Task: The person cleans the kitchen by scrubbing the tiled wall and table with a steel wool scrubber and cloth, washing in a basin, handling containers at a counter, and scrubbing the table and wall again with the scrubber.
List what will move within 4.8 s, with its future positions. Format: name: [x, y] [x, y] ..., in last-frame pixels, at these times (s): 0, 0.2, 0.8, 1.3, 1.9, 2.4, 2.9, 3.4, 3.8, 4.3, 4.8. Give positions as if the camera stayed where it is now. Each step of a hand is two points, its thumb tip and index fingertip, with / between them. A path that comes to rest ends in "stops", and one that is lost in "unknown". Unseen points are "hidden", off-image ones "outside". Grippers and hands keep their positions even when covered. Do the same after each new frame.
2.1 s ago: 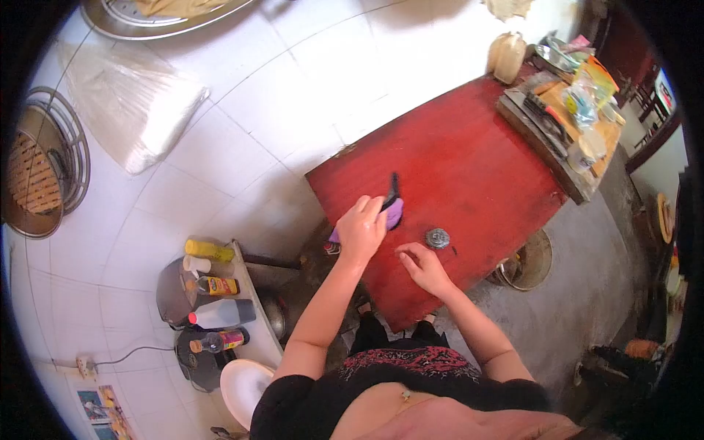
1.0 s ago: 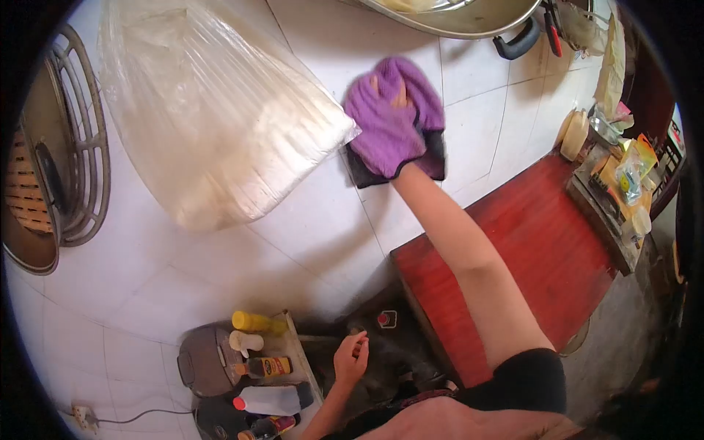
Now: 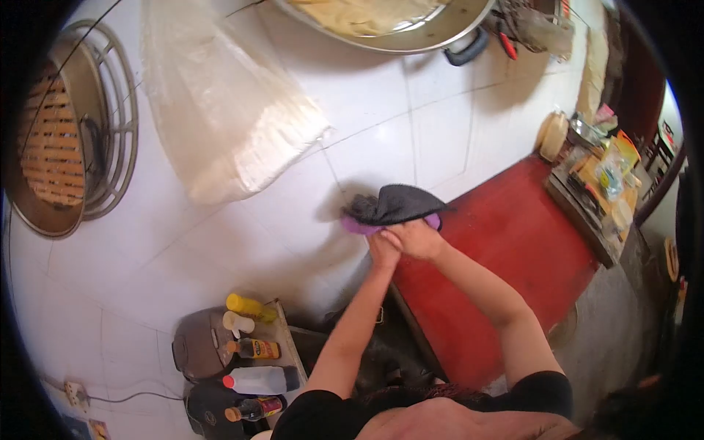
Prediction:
purple and dark grey cloth: [394, 209] [370, 211] [403, 147] [377, 124] [301, 199] [304, 201] stops
steel wool scrubber: [503, 312] [503, 312] [503, 312] [501, 307] [401, 82] [352, 124] [388, 101] [403, 102] [403, 80] [334, 107] [323, 92]
left hand: [402, 225]/[396, 211] [390, 199]/[378, 180] [404, 120]/[396, 101] [387, 111]/[378, 89] [305, 184]/[296, 164] [309, 198]/[297, 173] [315, 195]/[303, 172] [323, 193]/[308, 169] [315, 197]/[302, 171] [316, 199]/[305, 175] [316, 200]/[305, 175]
right hand: [384, 237]/[380, 223] [431, 289]/[427, 271] [489, 332]/[504, 308] [497, 315]/[501, 301] [397, 94]/[410, 75] [356, 135]/[349, 120] [386, 109]/[392, 96] [399, 109]/[406, 95] [393, 85]/[403, 68] [339, 125]/[321, 108] [325, 110]/[309, 95]

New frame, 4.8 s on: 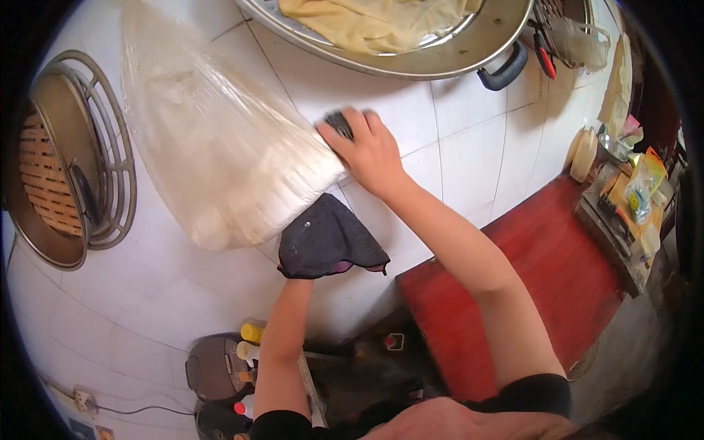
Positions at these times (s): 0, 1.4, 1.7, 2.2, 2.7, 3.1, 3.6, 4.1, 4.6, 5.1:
purple and dark grey cloth: [328, 240] [330, 243] [330, 242] [330, 241] [330, 241] [325, 256] [323, 285] [334, 318] [345, 329] [336, 329]
steel wool scrubber: [339, 125] [475, 108] [485, 116] [426, 168] [473, 155] [443, 142] [364, 230] [347, 232] [325, 210] [339, 222]
left hand: [336, 237]/[324, 210] [348, 257]/[340, 217] [342, 249]/[332, 216] [346, 253]/[335, 217] [342, 244]/[333, 214] [335, 252]/[323, 227] [335, 276]/[326, 263] [350, 311]/[341, 302] [356, 320]/[347, 312] [348, 322]/[338, 315]
right hand: [342, 146]/[323, 128] [470, 115]/[481, 102] [475, 120]/[483, 111] [427, 170]/[445, 150] [462, 155]/[477, 145] [429, 152]/[437, 138] [367, 245]/[356, 236] [354, 243]/[338, 236] [335, 220]/[316, 210] [345, 234]/[333, 227]

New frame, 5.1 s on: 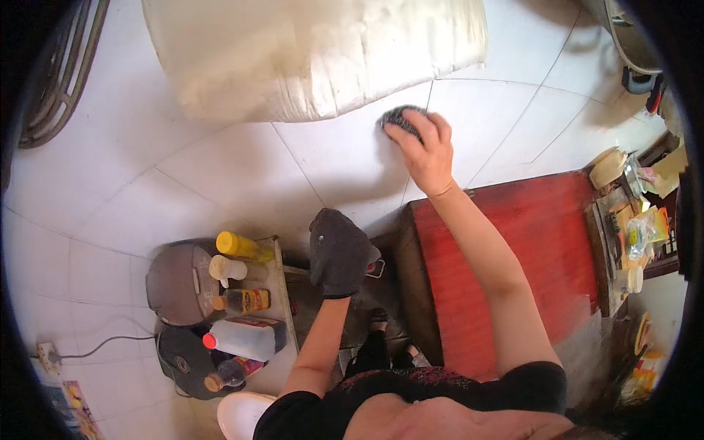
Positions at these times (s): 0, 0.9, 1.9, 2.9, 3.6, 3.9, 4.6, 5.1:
purple and dark grey cloth: [341, 253] [400, 175] [315, 149] [351, 153] [334, 153] [338, 155] [331, 156] [333, 161]
steel wool scrubber: [403, 122] [515, 274] [518, 129] [518, 123] [448, 128] [457, 142] [458, 147] [422, 169]
left hand: [357, 248]/[347, 236] [410, 170]/[408, 146] [299, 112]/[319, 103] [337, 129]/[351, 112] [331, 145]/[341, 115] [331, 147]/[339, 119] [295, 118]/[321, 111] [332, 158]/[340, 131]
right hand: [404, 139]/[393, 126] [508, 278]/[519, 264] [513, 133]/[525, 128] [511, 129]/[518, 123] [445, 139]/[456, 117] [452, 147]/[463, 133] [453, 150]/[465, 144] [415, 179]/[425, 164]

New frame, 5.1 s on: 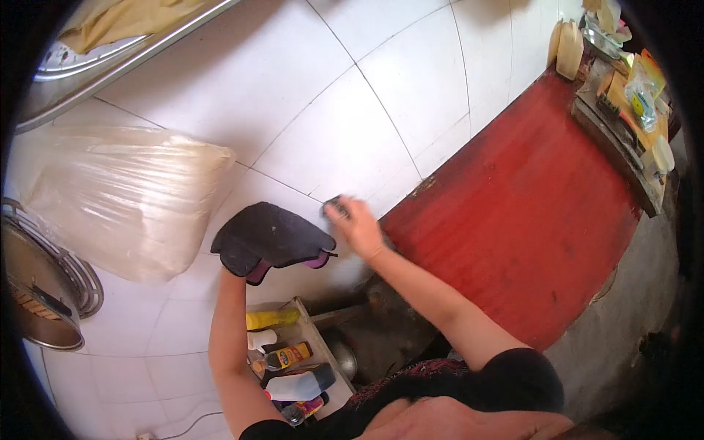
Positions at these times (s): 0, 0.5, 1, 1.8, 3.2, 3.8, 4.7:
purple and dark grey cloth: [269, 240] [270, 241] [272, 241] [273, 241] [323, 227] [283, 227] [281, 229]
steel wool scrubber: [336, 208] [385, 174] [409, 166] [408, 178] [466, 237] [372, 224] [423, 180]
left hand: [266, 239]/[264, 215] [271, 242]/[267, 214] [267, 243]/[265, 220] [267, 244]/[265, 222] [329, 236]/[333, 212] [277, 237]/[269, 199] [269, 227]/[262, 201]
right hand: [333, 220]/[337, 201] [380, 180]/[392, 169] [408, 164]/[414, 164] [404, 180]/[409, 180] [463, 238]/[470, 227] [370, 230]/[376, 219] [419, 184]/[428, 177]

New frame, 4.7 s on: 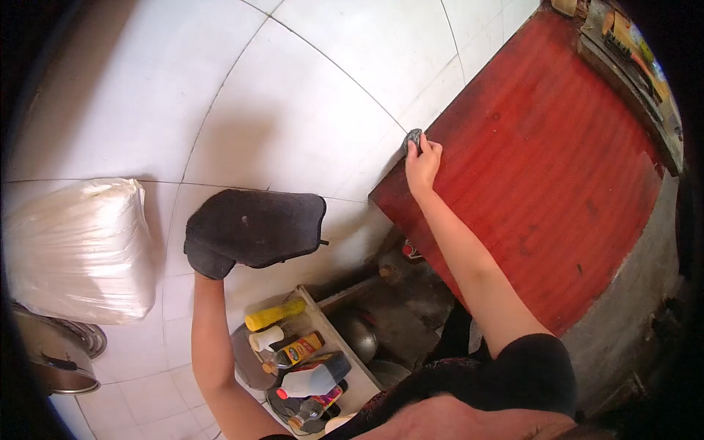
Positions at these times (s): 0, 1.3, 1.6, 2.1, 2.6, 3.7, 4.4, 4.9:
purple and dark grey cloth: [253, 230] [257, 229] [257, 229] [257, 227] [258, 226] [262, 225] [279, 219] [368, 208]
steel wool scrubber: [414, 142] [394, 168] [382, 183] [398, 147] [347, 196] [374, 190] [376, 229] [520, 248]
left hand: [239, 231]/[226, 203] [245, 236]/[236, 205] [245, 235]/[238, 204] [253, 236]/[241, 202] [254, 238]/[241, 201] [258, 238]/[243, 202] [277, 218]/[268, 192] [393, 210]/[390, 202]
right hand: [409, 147]/[419, 137] [391, 166]/[396, 172] [378, 181]/[388, 179] [394, 150]/[403, 142] [351, 199]/[352, 186] [369, 190]/[380, 186] [371, 233]/[378, 220] [519, 245]/[523, 237]

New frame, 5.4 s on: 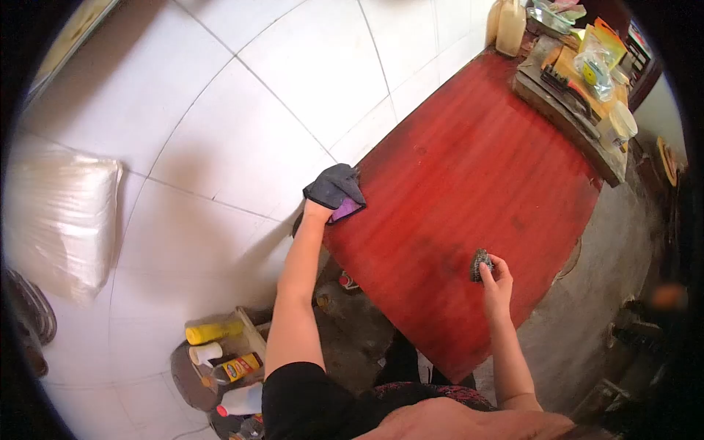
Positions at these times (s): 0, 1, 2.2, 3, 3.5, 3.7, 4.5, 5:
purple and dark grey cloth: [334, 192] [327, 200] [392, 223] stops
steel wool scrubber: [482, 265] [478, 280] [216, 13] [342, 34] [414, 259] [410, 350] outside outside
left hand: [351, 181]/[356, 183] [309, 217]/[308, 204] [234, 13]/outside [297, 20]/[340, 20] [394, 245]/[415, 242] [393, 339]/[408, 336] outside outside
right hand: [482, 264]/[485, 257] [478, 277]/[479, 269] [506, 296]/[511, 284] [507, 298]/[511, 286] [506, 297]/[508, 286] [503, 299]/[504, 287] [498, 292]/[495, 278] [497, 311]/[494, 297]

